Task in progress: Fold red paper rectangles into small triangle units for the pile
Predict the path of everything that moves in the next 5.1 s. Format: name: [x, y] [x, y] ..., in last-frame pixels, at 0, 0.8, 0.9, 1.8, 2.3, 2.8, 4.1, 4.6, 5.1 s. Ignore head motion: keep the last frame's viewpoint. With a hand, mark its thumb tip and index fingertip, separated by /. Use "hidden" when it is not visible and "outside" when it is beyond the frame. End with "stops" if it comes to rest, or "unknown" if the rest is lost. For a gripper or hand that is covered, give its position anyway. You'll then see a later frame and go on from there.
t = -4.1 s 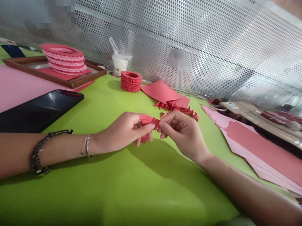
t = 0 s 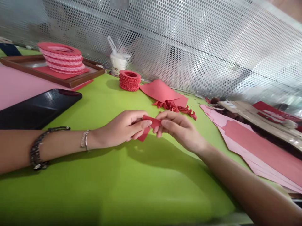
red paper folded into a triangle unit: [152, 122] [150, 122] [150, 122] [148, 125] [150, 125] [151, 125] [151, 126] [151, 123] [153, 129]
left hand: [151, 123]/[148, 131] [149, 125]/[146, 132] [149, 125]/[147, 132] [148, 124]/[147, 135] [151, 127]/[152, 135] [154, 132]/[152, 136] [154, 130]/[150, 141] [153, 132]/[157, 139] [153, 138]/[145, 153]
right hand: [160, 122]/[156, 123] [155, 126]/[152, 127] [155, 125]/[153, 129] [158, 133]/[151, 132] [158, 129]/[155, 127] [159, 126]/[158, 128] [152, 135]/[158, 139] [156, 129]/[154, 128] [155, 131]/[156, 138]

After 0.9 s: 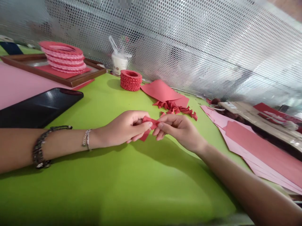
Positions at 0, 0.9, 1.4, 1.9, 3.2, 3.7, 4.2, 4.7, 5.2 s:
red paper folded into a triangle unit: [152, 122] [150, 125] [152, 125] [153, 125] [153, 126] [153, 123] [156, 129] [175, 119] [175, 119]
left hand: [151, 126]/[149, 132] [150, 124]/[149, 135] [153, 127]/[154, 135] [156, 132]/[154, 136] [156, 130]/[152, 141] [155, 132]/[159, 139] [155, 138]/[147, 153] [150, 130]/[152, 118] [141, 138]/[147, 126]
right hand: [157, 126]/[155, 129] [160, 133]/[153, 132] [160, 129]/[157, 128] [161, 126]/[160, 128] [154, 136]/[160, 140] [158, 129]/[156, 128] [157, 131]/[158, 138] [176, 105]/[172, 104] [153, 137]/[146, 124]

